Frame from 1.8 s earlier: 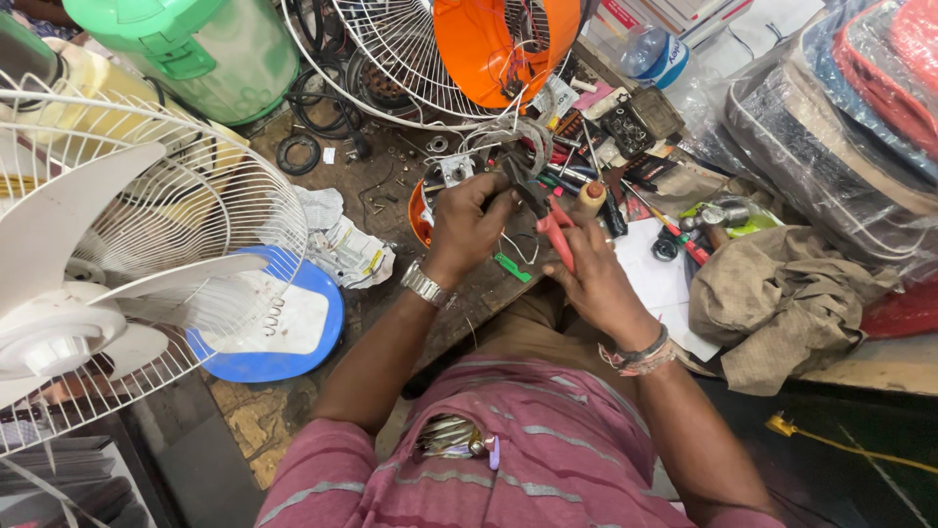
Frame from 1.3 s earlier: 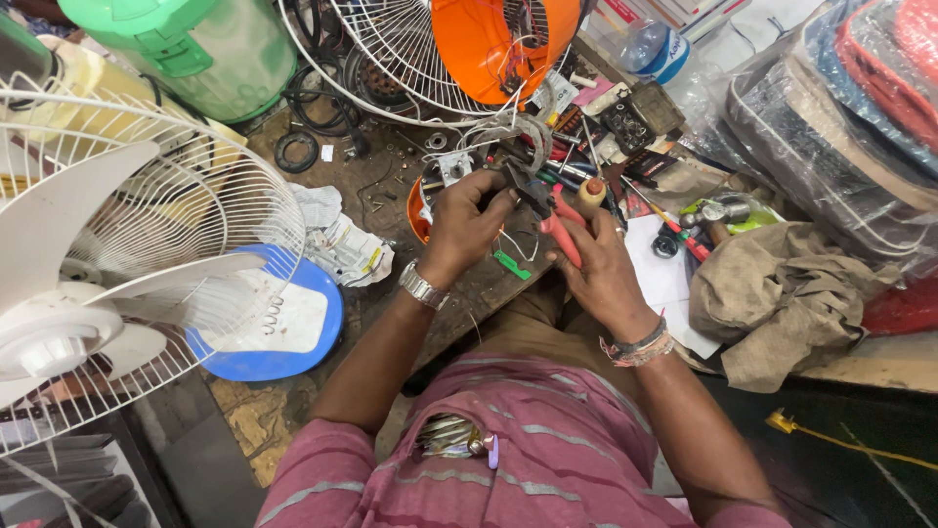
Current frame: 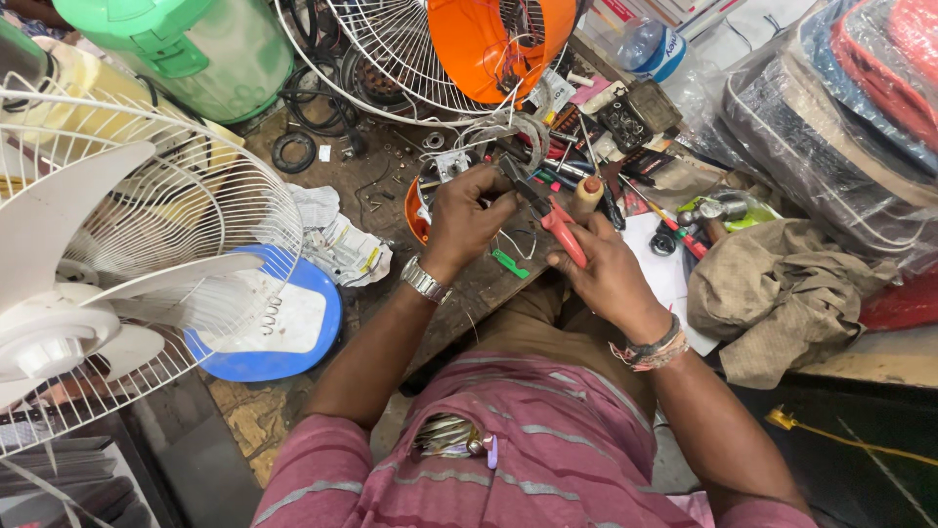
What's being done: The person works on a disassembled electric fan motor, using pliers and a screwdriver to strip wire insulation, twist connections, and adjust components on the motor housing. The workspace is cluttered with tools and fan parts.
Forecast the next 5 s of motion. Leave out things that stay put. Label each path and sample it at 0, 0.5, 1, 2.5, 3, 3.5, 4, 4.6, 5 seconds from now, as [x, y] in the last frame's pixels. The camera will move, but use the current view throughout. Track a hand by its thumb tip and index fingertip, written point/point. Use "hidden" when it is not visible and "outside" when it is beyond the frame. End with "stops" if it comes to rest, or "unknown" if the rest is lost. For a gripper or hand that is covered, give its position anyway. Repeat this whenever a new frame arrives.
red-handled pliers: [548, 211] [550, 223] [544, 221] [616, 253] [776, 163] [597, 212] [583, 215] [591, 212] [574, 231]
left hand: [514, 194]/[508, 197] [513, 200]/[513, 207] [497, 174]/[501, 179] [517, 241]/[513, 236] [495, 148]/[500, 132] [543, 171]/[551, 180] [538, 185]/[536, 196] [532, 193]/[541, 198] [502, 204]/[504, 197]
right hand: [551, 262]/[555, 221] [568, 257]/[555, 266] [546, 272]/[541, 257] [645, 286]/[629, 273] [746, 232]/[740, 224] [585, 268]/[570, 225] [574, 260]/[582, 243] [600, 251]/[564, 249] [561, 267]/[581, 250]

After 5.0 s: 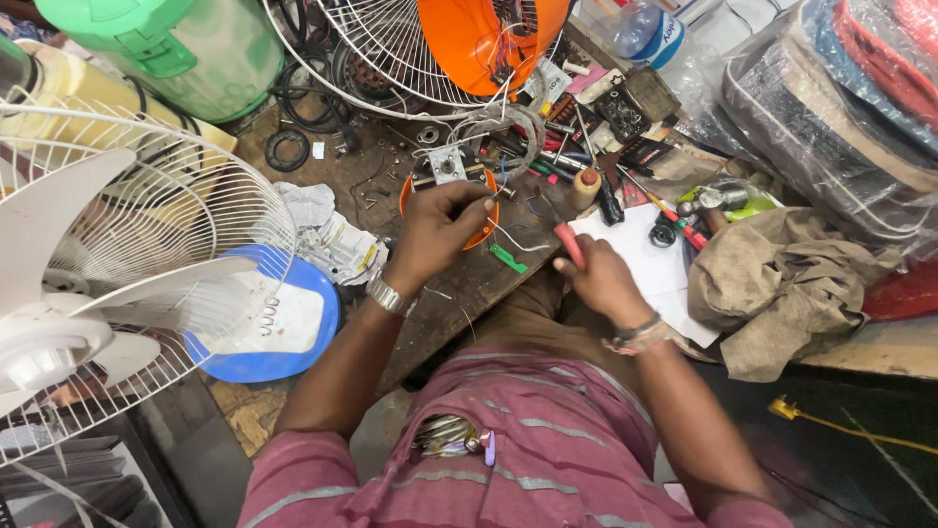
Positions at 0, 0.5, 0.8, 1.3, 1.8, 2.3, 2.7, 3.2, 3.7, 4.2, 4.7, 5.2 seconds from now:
red-handled pliers: [563, 230] [518, 245] stops
white motor lead wire: [488, 217] [498, 238] [497, 242] [429, 230] [425, 240] [506, 195] [509, 187] [514, 195] [511, 190] stops
left hand: [490, 204]/[493, 197] [500, 253]/[499, 239] [488, 253]/[485, 245] [422, 246]/[419, 236] [416, 253]/[413, 244] [497, 197]/[499, 181] [500, 204]/[503, 187] [501, 199]/[504, 182] [507, 197]/[504, 186] [501, 193]/[502, 177] stops
right hand: [556, 264]/[575, 246] [540, 251]/[518, 223] [533, 246]/[518, 222] [528, 145]/[515, 130] [483, 170]/[479, 158] [519, 207]/[522, 200] [525, 208]/[520, 189] [540, 182]/[534, 172] [520, 197]/[525, 176] [519, 202]/[516, 183] [530, 210]/[521, 187] [527, 205]/[526, 175]

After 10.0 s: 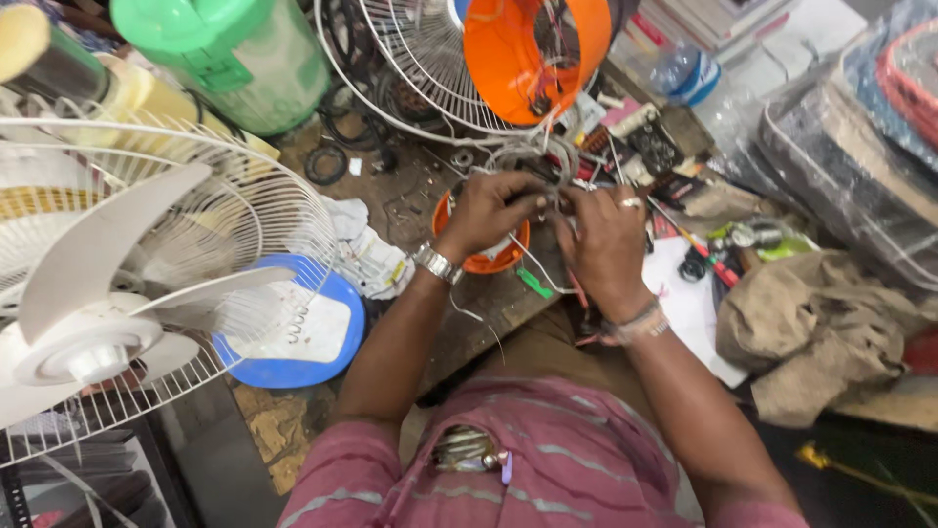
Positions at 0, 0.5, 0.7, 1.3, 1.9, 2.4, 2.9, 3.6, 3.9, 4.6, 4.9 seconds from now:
white motor lead wire: [548, 198] [545, 198] [545, 198] [549, 200] [550, 199] [551, 200] [550, 200] [548, 196] [548, 199] [540, 185] [532, 180]
left hand: [537, 203]/[541, 192] [537, 201]/[539, 191] [539, 202]/[541, 193] [543, 202]/[547, 192] [541, 201]/[543, 192] [538, 200]/[541, 192] [540, 200]/[544, 195] [537, 204]/[540, 197] [540, 207]/[542, 200] [531, 188]/[536, 188] [524, 184]/[528, 184]
right hand: [557, 213]/[567, 199] [555, 216]/[569, 203] [555, 194]/[545, 198] [561, 201]/[550, 208] [563, 219]/[572, 197] [576, 210]/[570, 197] [573, 204]/[567, 199] [567, 214]/[566, 184] [563, 210]/[556, 196] [549, 201]/[562, 174] [539, 194]/[539, 166]

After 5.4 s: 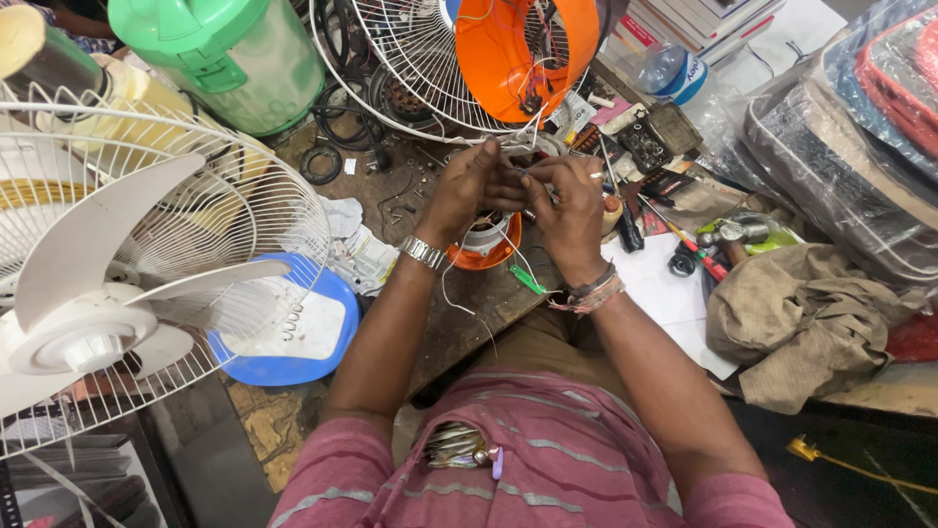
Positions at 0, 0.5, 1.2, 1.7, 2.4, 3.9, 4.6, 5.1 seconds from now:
fan motor with orange cover: [482, 232] [482, 232] [482, 232] [482, 232] [482, 232] [482, 232] [482, 232] [472, 216]
white motor lead wire: [513, 170] [378, 222] stops
left hand: [487, 142]/[513, 166] [435, 188]/[436, 173] [455, 266]/[426, 201] [419, 269]/[402, 238] [403, 218]/[396, 192] [440, 215]/[410, 181] [400, 174]/[425, 173] [489, 229]/[500, 211]
right hand: [528, 180]/[534, 178] [544, 190]/[569, 146] [433, 255]/[411, 228] [487, 304]/[468, 278] [663, 393]/[669, 359] [561, 198]/[560, 189] [523, 254]/[523, 249] [532, 236]/[531, 230]

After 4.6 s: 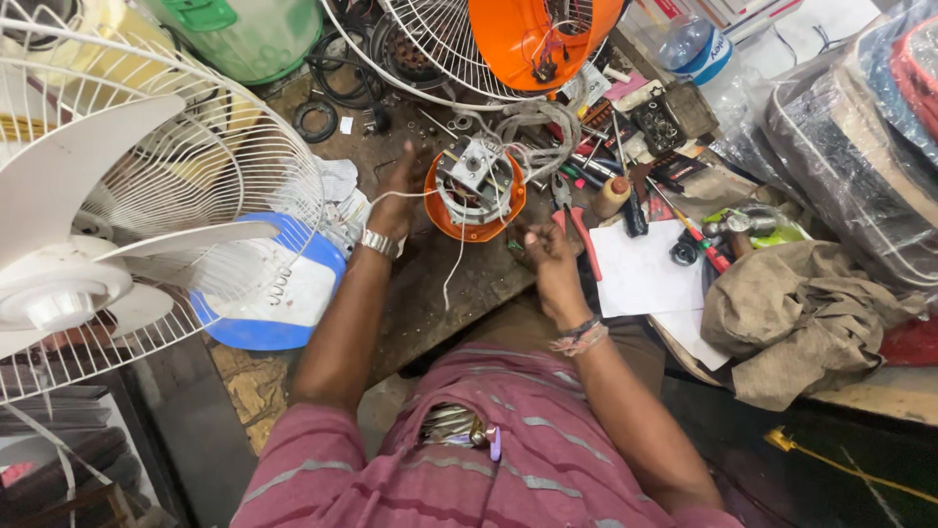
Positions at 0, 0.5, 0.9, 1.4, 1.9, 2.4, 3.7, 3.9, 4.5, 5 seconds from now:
fan motor with orange cover: [475, 186] [483, 192] [477, 185] [481, 183] [488, 183] stops
left hand: [406, 141]/[431, 142] [498, 208]/[511, 190] [436, 73]/[443, 75] [486, 190]/[460, 137] [490, 192]/[476, 144] [489, 197]/[482, 144] [495, 211]/[483, 145] [492, 211]/[484, 145] [491, 212]/[483, 145] [500, 207]/[480, 149]
right hand: [527, 235]/[527, 230] [539, 217]/[538, 211] [533, 127]/[527, 122] [520, 201]/[522, 187] [512, 203]/[517, 196] [503, 219]/[523, 196] [502, 205]/[509, 201] [503, 203]/[515, 196] [510, 217]/[511, 204] [512, 216]/[510, 201]

